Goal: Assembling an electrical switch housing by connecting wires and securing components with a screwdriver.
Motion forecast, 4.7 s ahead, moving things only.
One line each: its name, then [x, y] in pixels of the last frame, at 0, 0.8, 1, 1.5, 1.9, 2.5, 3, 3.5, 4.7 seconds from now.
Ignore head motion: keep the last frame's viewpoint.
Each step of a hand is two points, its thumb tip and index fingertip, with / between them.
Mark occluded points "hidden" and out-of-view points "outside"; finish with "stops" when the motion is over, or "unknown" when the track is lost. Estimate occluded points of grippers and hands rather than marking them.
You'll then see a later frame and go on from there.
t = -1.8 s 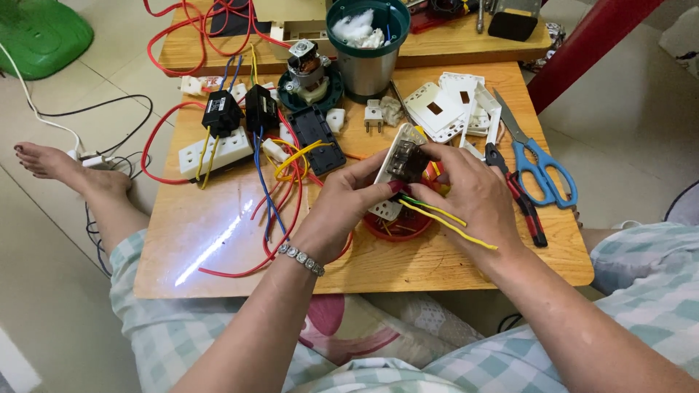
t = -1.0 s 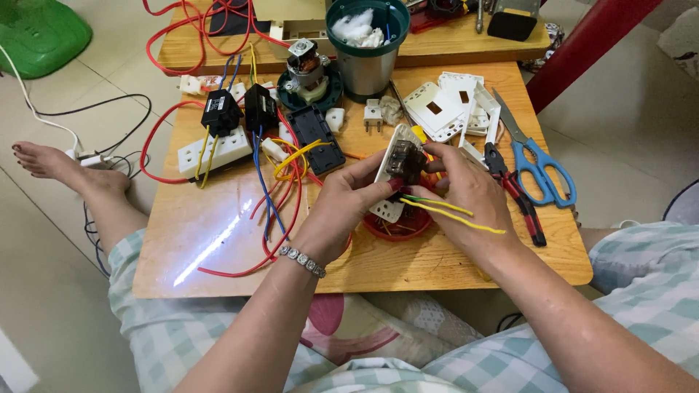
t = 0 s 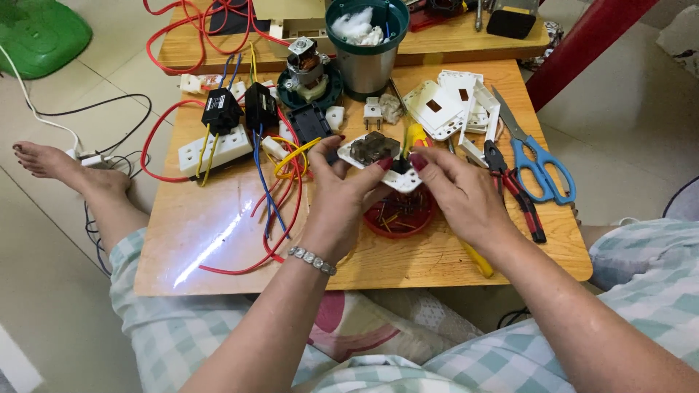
white switch socket plate with yellow wires: [380, 160] [387, 154] [384, 158] [386, 165] stops
left hand: [386, 162]/[337, 141] [389, 158]/[358, 141] [387, 165]/[365, 145] [381, 167]/[359, 160] [379, 168]/[353, 158] [373, 164]/[357, 155] [371, 172]/[355, 153] [377, 190]/[352, 149] [376, 199]/[353, 141]
right hand: [422, 161]/[414, 152] [416, 176]/[422, 145] [413, 182]/[419, 150] [417, 169]/[423, 159] [419, 171]/[426, 164] [419, 171]/[426, 165] [417, 176]/[425, 166] [417, 177]/[428, 158] [425, 180]/[427, 164]

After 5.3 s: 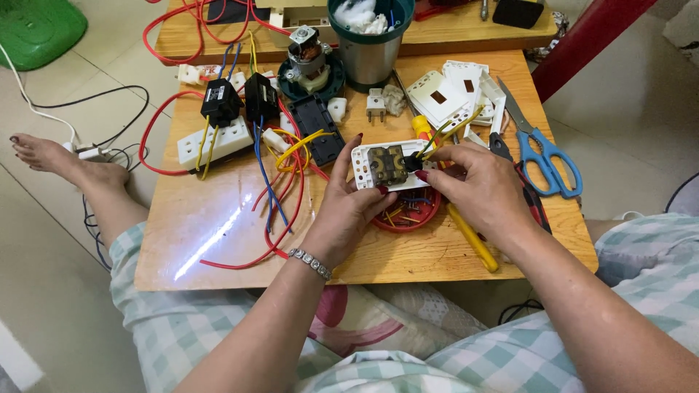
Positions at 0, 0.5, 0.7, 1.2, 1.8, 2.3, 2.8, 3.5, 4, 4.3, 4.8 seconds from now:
white switch socket plate with yellow wires: [394, 165] [393, 165] [393, 165] [395, 163] [418, 118] [422, 148] [433, 154] [391, 122] [411, 136] [404, 137] [403, 138]
left hand: [381, 195]/[357, 137] [381, 193]/[357, 139] [381, 190]/[356, 140] [379, 183]/[355, 141] [386, 173]/[371, 149] [386, 176]/[366, 145] [395, 175]/[395, 170] [378, 165]/[374, 161] [416, 188]/[406, 177] stops
right hand: [431, 176]/[434, 159] [433, 176]/[433, 157] [433, 176]/[432, 159] [424, 191]/[427, 156] [445, 137]/[444, 152] [453, 139]/[456, 150] [479, 109]/[473, 124] [418, 156]/[430, 137] [425, 165]/[431, 149] stops

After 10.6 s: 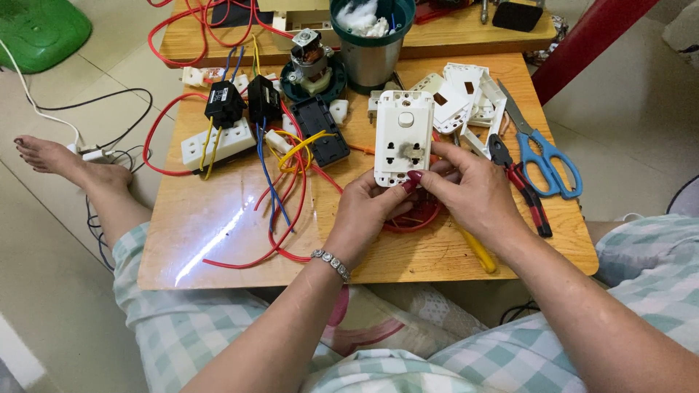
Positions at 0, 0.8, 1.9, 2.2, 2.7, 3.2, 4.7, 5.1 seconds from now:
white switch socket plate with yellow wires: [403, 139] [403, 138] [423, 136] [437, 146] [427, 155] [385, 161] [348, 155] [370, 169]
small dirty cotton wad: hidden hidden [394, 102] [394, 102] [394, 102] [394, 102] [384, 118] [381, 176]
left hand: [410, 185]/[401, 177] [409, 185]/[401, 178] [406, 189]/[405, 179] [409, 186]/[417, 167] [414, 150]/[397, 138] [385, 139]/[378, 141] [311, 143]/[354, 138] [338, 148]/[377, 150]
right hand: [419, 178]/[432, 150] [429, 166]/[431, 149] [418, 160]/[420, 152] [458, 137]/[432, 141] [450, 151]/[418, 155] [384, 180]/[385, 156] [399, 122]/[400, 97] [389, 173]/[385, 163]

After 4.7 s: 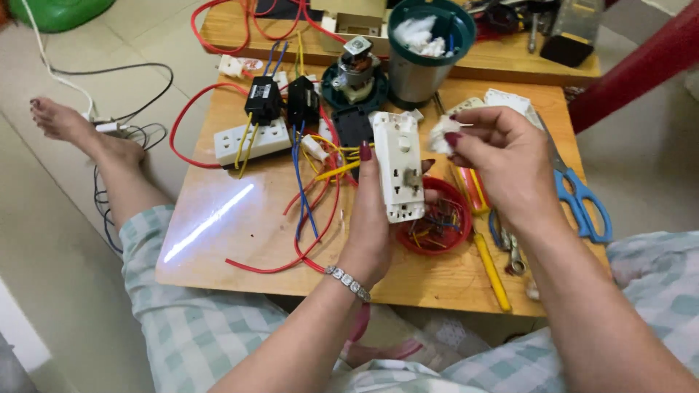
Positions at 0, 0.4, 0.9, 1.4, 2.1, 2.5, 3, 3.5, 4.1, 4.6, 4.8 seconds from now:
white switch socket plate with yellow wires: [398, 167] [416, 183] [412, 187] [416, 192] [423, 196] [423, 197] [427, 201] [434, 205] stops
small dirty cotton wad: [443, 135] [434, 196] [432, 197] [435, 197] [439, 197] [443, 199] [447, 191] stops
left hand: [366, 150]/[403, 148] [390, 159]/[424, 165] [389, 160]/[420, 167] [401, 172]/[420, 179] [404, 169]/[423, 177] [411, 173]/[426, 180] [421, 174]/[425, 178] [426, 177]/[439, 196] stops
right hand: [457, 142]/[461, 116] [440, 193]/[437, 181] [436, 192]/[433, 184] [430, 192]/[428, 186] [446, 190]/[448, 184] [449, 193]/[452, 188] [425, 188]/[436, 183] [459, 172]/[463, 171] [453, 170]/[456, 172] [448, 173]/[452, 170] [456, 174]/[459, 171]

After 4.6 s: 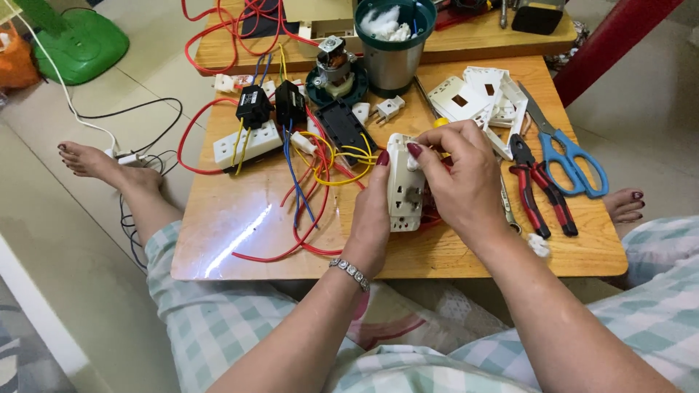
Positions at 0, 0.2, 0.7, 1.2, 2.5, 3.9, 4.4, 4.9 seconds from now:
white switch socket plate with yellow wires: [405, 182] [406, 183] [404, 184] [406, 185] [413, 187] [390, 172] [385, 165] [375, 147]
small dirty cotton wad: [414, 159] [416, 161] [439, 137] [435, 146] [424, 148] [418, 155] [413, 159] [408, 158]
left hand: [386, 153]/[414, 175] [388, 154]/[414, 177] [381, 156]/[412, 180] [388, 156]/[415, 174] [397, 166]/[420, 187] [356, 142]/[392, 154] [349, 141]/[389, 151] [340, 130]/[381, 134]
right hand: [414, 149]/[418, 146] [423, 149]/[426, 146] [453, 133]/[453, 132] [451, 139]/[451, 139] [434, 136]/[425, 134] [420, 157]/[420, 152] [416, 159]/[415, 153] [413, 168]/[415, 157]

